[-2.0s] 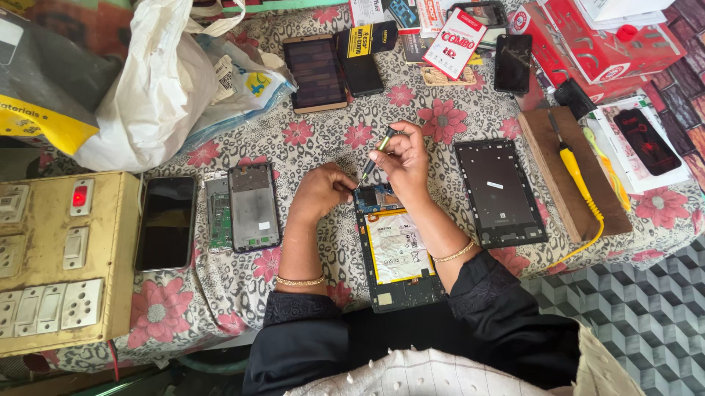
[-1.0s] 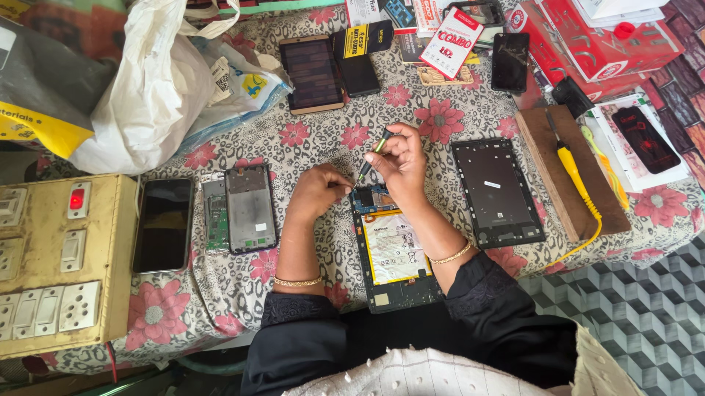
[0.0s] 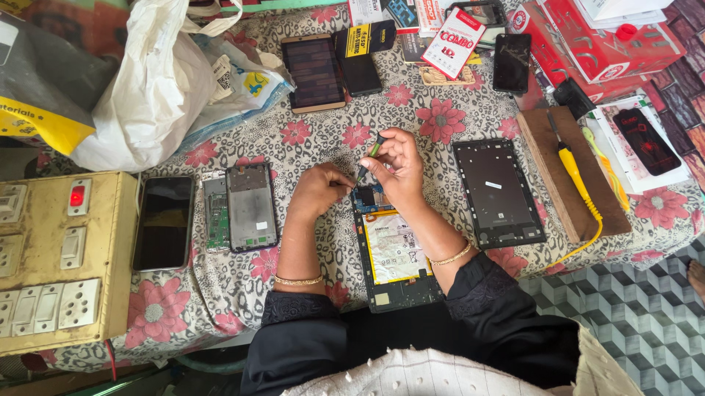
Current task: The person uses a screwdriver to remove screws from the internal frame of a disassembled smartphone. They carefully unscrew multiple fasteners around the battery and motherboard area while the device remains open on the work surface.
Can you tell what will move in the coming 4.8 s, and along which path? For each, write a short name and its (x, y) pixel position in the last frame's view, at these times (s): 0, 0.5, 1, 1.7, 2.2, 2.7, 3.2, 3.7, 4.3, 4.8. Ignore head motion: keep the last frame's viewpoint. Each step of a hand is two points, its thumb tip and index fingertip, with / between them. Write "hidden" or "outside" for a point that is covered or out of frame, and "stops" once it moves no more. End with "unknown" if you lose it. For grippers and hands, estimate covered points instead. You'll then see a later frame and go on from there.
right hand: (363, 160)/(382, 135) (362, 163)/(380, 137) (353, 170)/(364, 142) (356, 172)/(363, 148) (354, 175)/(362, 150) (356, 173)/(363, 149) (361, 169)/(370, 145) (365, 163)/(378, 138) stops

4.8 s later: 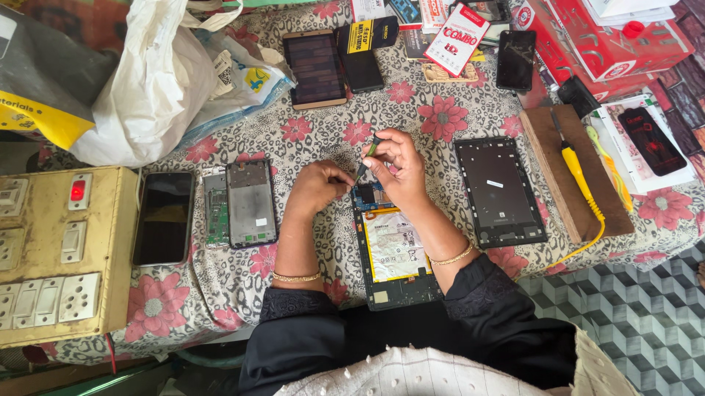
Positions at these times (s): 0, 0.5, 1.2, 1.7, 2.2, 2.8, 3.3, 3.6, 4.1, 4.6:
right hand: (366, 160)/(379, 134) (354, 169)/(369, 143) (351, 172)/(362, 141) (350, 170)/(367, 139) (351, 175)/(371, 139) (357, 173)/(368, 142) (352, 172)/(366, 143) stops

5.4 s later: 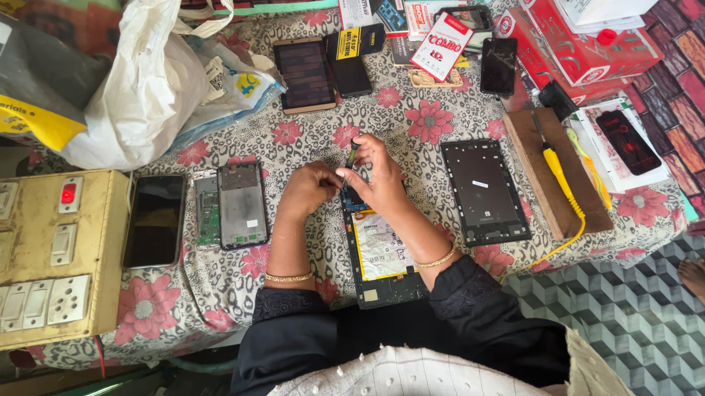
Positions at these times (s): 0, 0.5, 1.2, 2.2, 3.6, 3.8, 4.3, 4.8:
black and green precision screwdriver: (349, 162) (350, 164) (346, 166) (352, 167) (395, 158) stops
left hand: (335, 193)/(338, 184) (336, 192)/(340, 183) (335, 193)/(339, 183) (335, 191)/(338, 183) (361, 194)/(363, 181) (365, 192)/(361, 183) (370, 195)/(371, 184) (368, 196)/(379, 184)
right hand: (339, 172)/(360, 140) (347, 174)/(357, 143) (344, 173)/(347, 146) (353, 168)/(368, 140) (402, 152)/(418, 127) stops

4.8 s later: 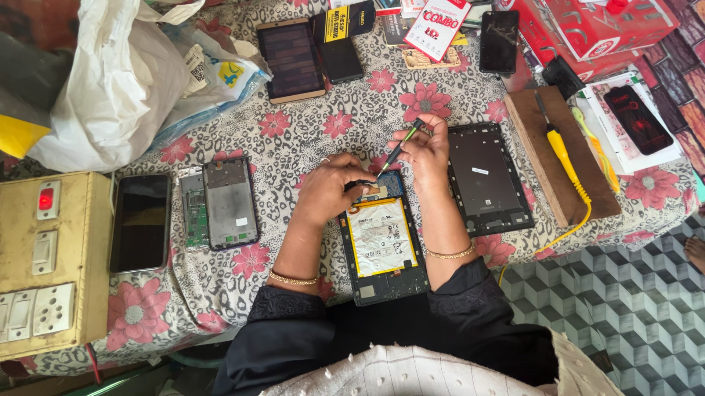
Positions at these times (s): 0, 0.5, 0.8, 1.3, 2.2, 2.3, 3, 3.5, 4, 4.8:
opened tablet with exposed battery and blue board: (380, 235) (381, 236) (381, 236) (380, 236) (380, 236) (380, 236) (379, 236) (379, 236) (381, 236) (382, 255)
left hand: (364, 191)/(375, 179) (367, 191)/(376, 180) (366, 192)/(377, 180) (368, 192)/(376, 181) (365, 191)/(372, 177) (367, 192)/(374, 175) (365, 192)/(374, 177) (361, 192)/(370, 179) (363, 193)/(372, 180) (373, 214)/(364, 187)

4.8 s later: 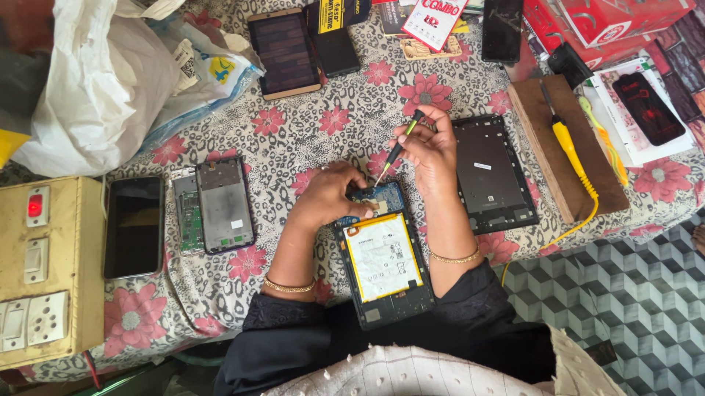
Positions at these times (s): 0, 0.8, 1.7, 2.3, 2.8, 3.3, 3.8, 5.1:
black and green precision screwdriver: (399, 147) (388, 161) (386, 156) (381, 154) (381, 153) (380, 154) (387, 149) (366, 159)
opened tablet with exposed battery and blue board: (381, 255) (383, 260) (380, 242) stops
left hand: (371, 214)/(362, 187) (373, 224)/(366, 194) (370, 200)/(360, 168) (349, 199)/(351, 174) (348, 196)/(351, 177) (355, 183)/(347, 176) (355, 182)/(348, 176) (346, 184)/(346, 175)
right hand: (404, 137)/(420, 108) (387, 153)/(401, 119) (387, 142)/(413, 118) (381, 142)/(407, 122) (381, 143)/(406, 123) (381, 144)/(406, 124) (389, 136)/(418, 117) (361, 156)/(381, 131)

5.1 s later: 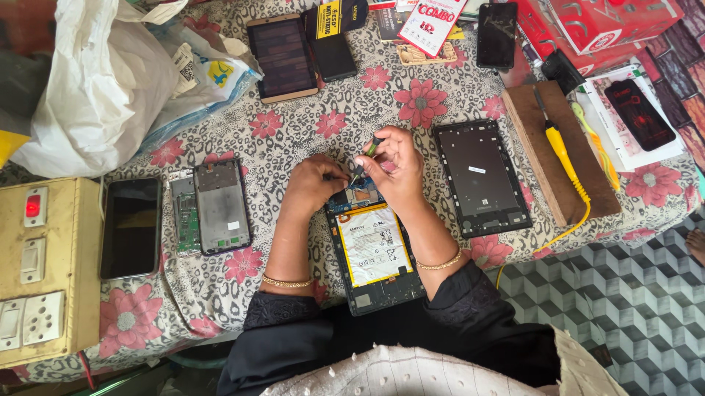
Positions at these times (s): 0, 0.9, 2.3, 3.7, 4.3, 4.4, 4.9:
right hand: (359, 158)/(378, 134) (356, 162)/(372, 138) (355, 161)/(373, 138) (363, 153)/(385, 129) (367, 148)/(389, 125) (368, 148)/(391, 124) (371, 144)/(398, 121)

